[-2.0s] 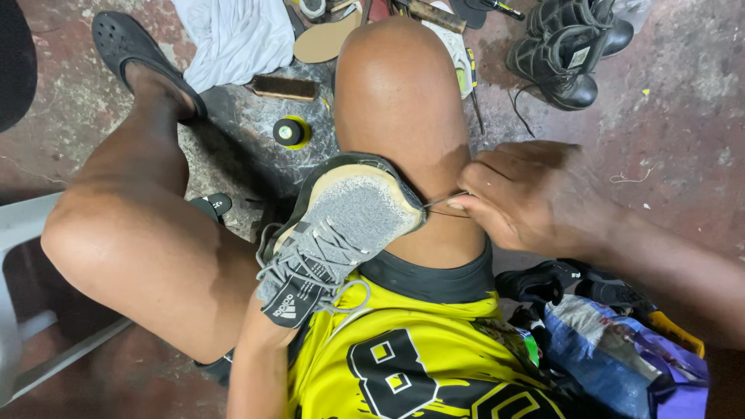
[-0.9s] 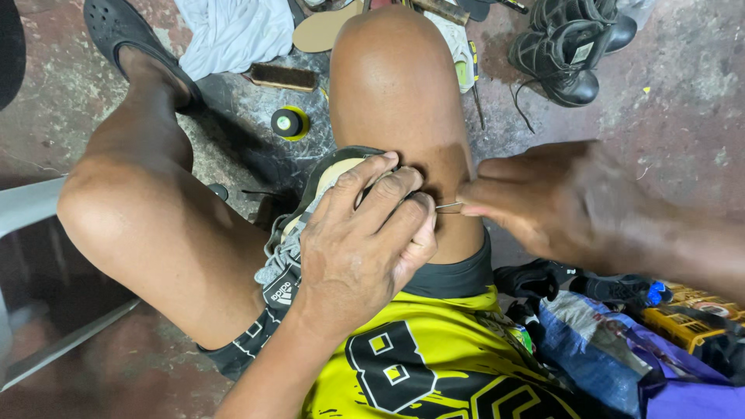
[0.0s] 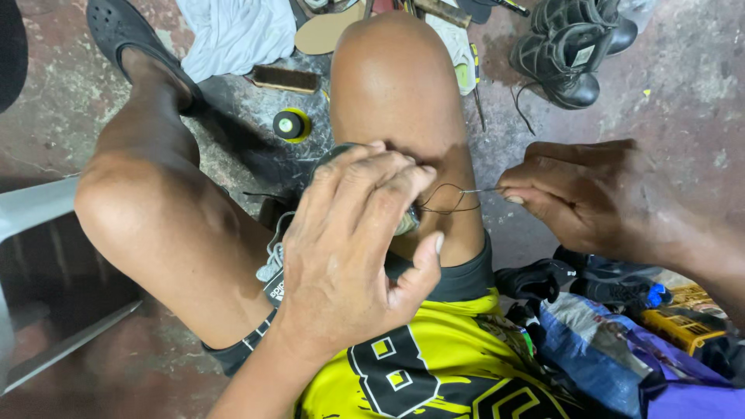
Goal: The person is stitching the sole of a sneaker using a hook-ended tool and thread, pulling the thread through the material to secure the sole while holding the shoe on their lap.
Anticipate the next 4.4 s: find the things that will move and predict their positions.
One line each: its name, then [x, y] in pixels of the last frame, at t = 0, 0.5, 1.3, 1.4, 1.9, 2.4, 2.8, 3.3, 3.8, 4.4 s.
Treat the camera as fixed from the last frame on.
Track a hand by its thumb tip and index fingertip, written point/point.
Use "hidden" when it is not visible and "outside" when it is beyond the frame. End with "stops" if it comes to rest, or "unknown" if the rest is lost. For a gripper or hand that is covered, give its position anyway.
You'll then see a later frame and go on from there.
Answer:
gray Adidas sneaker: [312, 227] [335, 221] [344, 219] [330, 226] [313, 242] [319, 238] [325, 237] [315, 241] [344, 232] [355, 226]
hook awl with brass-colored handle: [503, 189] [499, 195] [472, 219] [482, 215] [506, 209] [573, 104] [526, 155] [467, 219] [447, 204] [474, 170]
dark stitching thread: [445, 200] [454, 205] [451, 228] [451, 232] [448, 251] [470, 170] [465, 208] [439, 212] [258, 296] hidden
left hand: [431, 233]/[421, 172] [439, 189]/[427, 169] [448, 240]/[457, 199] [437, 251]/[453, 196] [451, 258]/[431, 142] [457, 261]/[422, 142] [465, 263]/[438, 143] [450, 254]/[414, 142] [235, 312]/[239, 305] [324, 305]/[328, 289]
right hand: [513, 200]/[513, 188] [512, 209]/[503, 194] [449, 236]/[445, 211] [456, 230]/[452, 222] [465, 238]/[465, 227] [532, 87]/[543, 107] [680, 53]/[669, 72] [469, 213]/[459, 173] [412, 224]/[405, 158] [424, 187]/[427, 145]

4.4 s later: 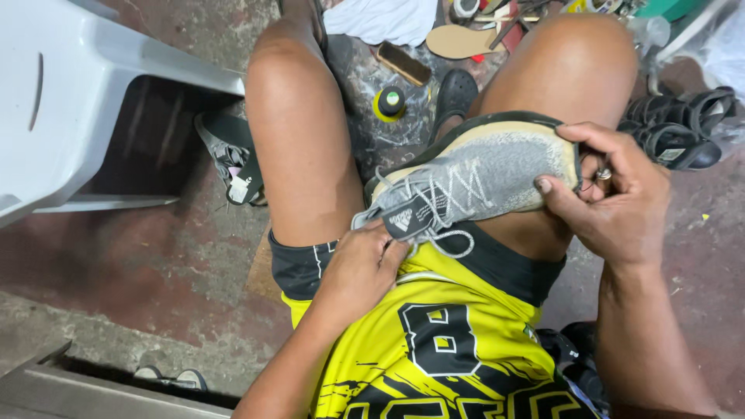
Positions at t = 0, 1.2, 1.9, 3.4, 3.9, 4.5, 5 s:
gray Adidas sneaker: [468, 182] [474, 173] [476, 186] [452, 189] [461, 186] [458, 185] [435, 185]
hook awl with brass-colored handle: [602, 173] [611, 168] [619, 184] [601, 191] [606, 190] [605, 198] [581, 215]
dark stitching thread: hidden [309, 228] [330, 231] [290, 221] [309, 226] [290, 225] hidden
left hand: [407, 238]/[412, 228] [246, 241]/[249, 231] [299, 230]/[298, 244] [255, 213]/[260, 186] [285, 231]/[288, 226] [382, 249]/[388, 216] [365, 229]/[349, 225]
right hand: [541, 176]/[569, 138] [557, 182]/[587, 133] [566, 183]/[599, 139] [551, 177]/[582, 148] [562, 177]/[592, 150] [561, 188]/[591, 157] [531, 219]/[611, 134]

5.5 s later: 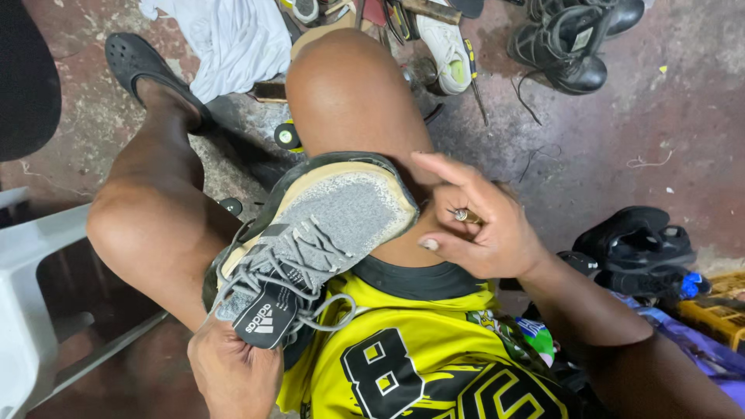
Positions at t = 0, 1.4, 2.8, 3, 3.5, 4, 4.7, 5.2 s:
gray Adidas sneaker: [310, 242] [298, 255] [303, 264] [300, 260] [290, 303] [281, 323] [294, 297] [305, 257]
hook awl with brass-colored handle: [464, 215] [383, 286] [538, 182] [543, 185] [435, 291] [401, 338] [446, 267] [439, 206]
dark stitching thread: hidden [416, 202] [457, 202] [457, 202] [457, 202] [457, 202] hidden hidden
left hand: [273, 307]/[269, 300] [259, 316]/[258, 301] [438, 233]/[375, 150] [416, 235]/[371, 151] [374, 308]/[312, 220] [371, 315]/[303, 240] [401, 257]/[355, 193] [403, 232]/[378, 182]
right hand: [427, 242]/[430, 149] [360, 256]/[380, 261] [546, 143]/[511, 153] [542, 149]/[503, 167] [423, 264]/[395, 247] [396, 298]/[361, 286] [445, 253]/[411, 231] [464, 216]/[431, 202]

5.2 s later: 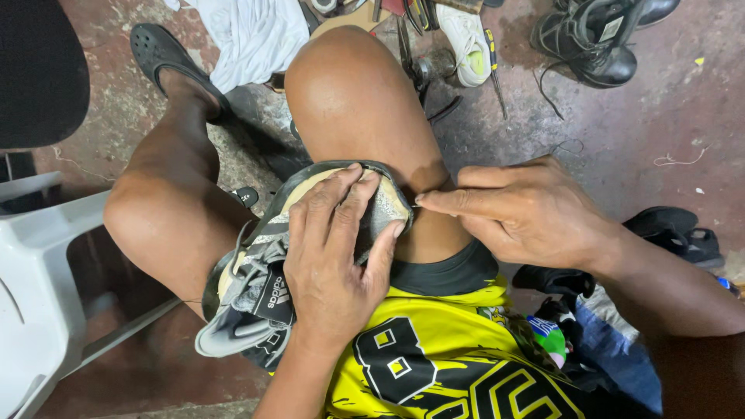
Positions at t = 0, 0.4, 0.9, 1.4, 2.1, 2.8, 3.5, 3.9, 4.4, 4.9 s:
gray Adidas sneaker: [297, 250] [288, 248] [278, 253] [319, 252] [288, 269] [323, 247] [328, 230] [335, 227] [335, 220] [344, 218]
hook awl with brass-colored handle: [428, 204] [415, 201] hidden hidden [486, 210] stops
dark stitching thread: hidden hidden hidden hidden hidden [213, 328] [135, 355] [173, 337] [130, 352] [432, 184]
left hand: [396, 228]/[369, 178] [398, 223]/[369, 178] [397, 222]/[369, 178] [307, 356]/[287, 351] [239, 323]/[219, 322] [235, 335]/[222, 317] [244, 325]/[247, 316] [306, 291]/[305, 290] [257, 339]/[266, 334] [349, 290]/[340, 290]
right hand: [461, 212]/[426, 197] [463, 221]/[420, 195] [445, 235]/[418, 204] [455, 220]/[447, 206] [272, 307]/[255, 282] [341, 258]/[327, 246] [329, 251]/[317, 240] [335, 259]/[316, 246] [311, 279]/[305, 264] [298, 284]/[298, 276]

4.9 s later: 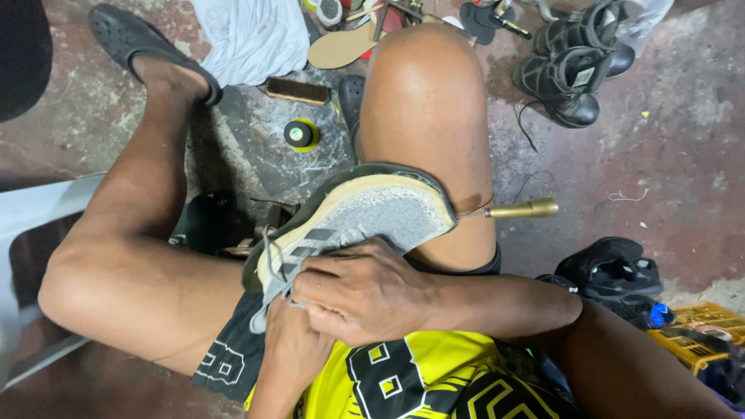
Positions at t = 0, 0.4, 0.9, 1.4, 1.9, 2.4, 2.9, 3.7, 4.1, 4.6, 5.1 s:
gray Adidas sneaker: [347, 233] [341, 251] [336, 252] [341, 254] [338, 252] [328, 254] [301, 251] [313, 243] [310, 244] stops
hook awl with brass-colored handle: [519, 211] [519, 211] [519, 211] [481, 246] [456, 246] [451, 233] [447, 220] [473, 213] [473, 214] [473, 215] [487, 223]
dark stitching thread: [477, 207] [477, 207] [477, 207] hidden hidden hidden hidden hidden hidden [450, 222] [455, 229]
left hand: [340, 309]/[330, 308] [348, 267]/[341, 262] [343, 263]/[338, 256] [331, 275]/[328, 267] [333, 277]/[332, 266] [322, 275]/[321, 263] [310, 268]/[310, 255] [303, 268]/[304, 252] [300, 266]/[302, 248] [295, 271]/[298, 250] [206, 327]/[201, 305]
right hand: [310, 303]/[313, 295] [307, 345]/[303, 326] [384, 326]/[378, 282] [521, 257]/[494, 242] [471, 253]/[475, 242] [477, 250]/[452, 234] [468, 235]/[458, 197] [453, 239]/[493, 209] [458, 238]/[450, 216] [455, 237]/[505, 210] [477, 236]/[509, 226]

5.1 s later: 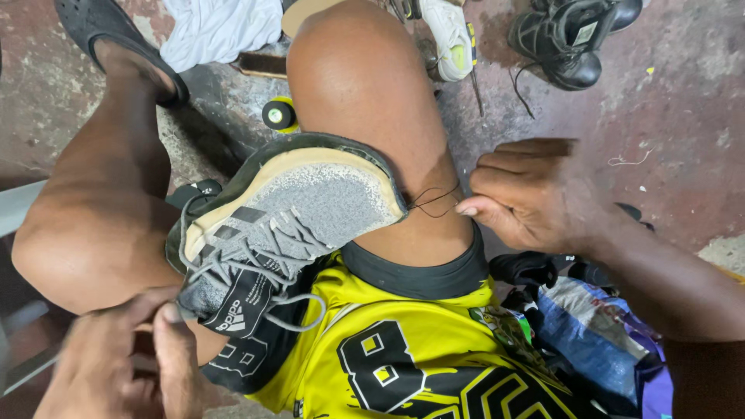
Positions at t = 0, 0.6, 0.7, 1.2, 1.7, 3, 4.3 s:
gray Adidas sneaker: [282, 230] [278, 227] [279, 218] [277, 226] [281, 223] [325, 208] [311, 199]
hook awl with brass-colored handle: [466, 193] [475, 202] [477, 204] [562, 193] hidden [446, 197] [425, 183]
dark stitching thread: [433, 201] [446, 219] [451, 218] [482, 209] [511, 129] hidden [192, 320]
left hand: [175, 316]/[170, 293] [429, 226]/[434, 203] [426, 228]/[433, 200] [446, 242]/[472, 161] [452, 240]/[463, 137] [267, 308]/[260, 301] [96, 379]/[83, 390]
right hand: [459, 208]/[494, 196] [440, 271]/[459, 209] [421, 247]/[439, 183] [496, 210]/[495, 209] [593, 50]/[593, 70] [399, 214]/[417, 146] [384, 205]/[398, 142]

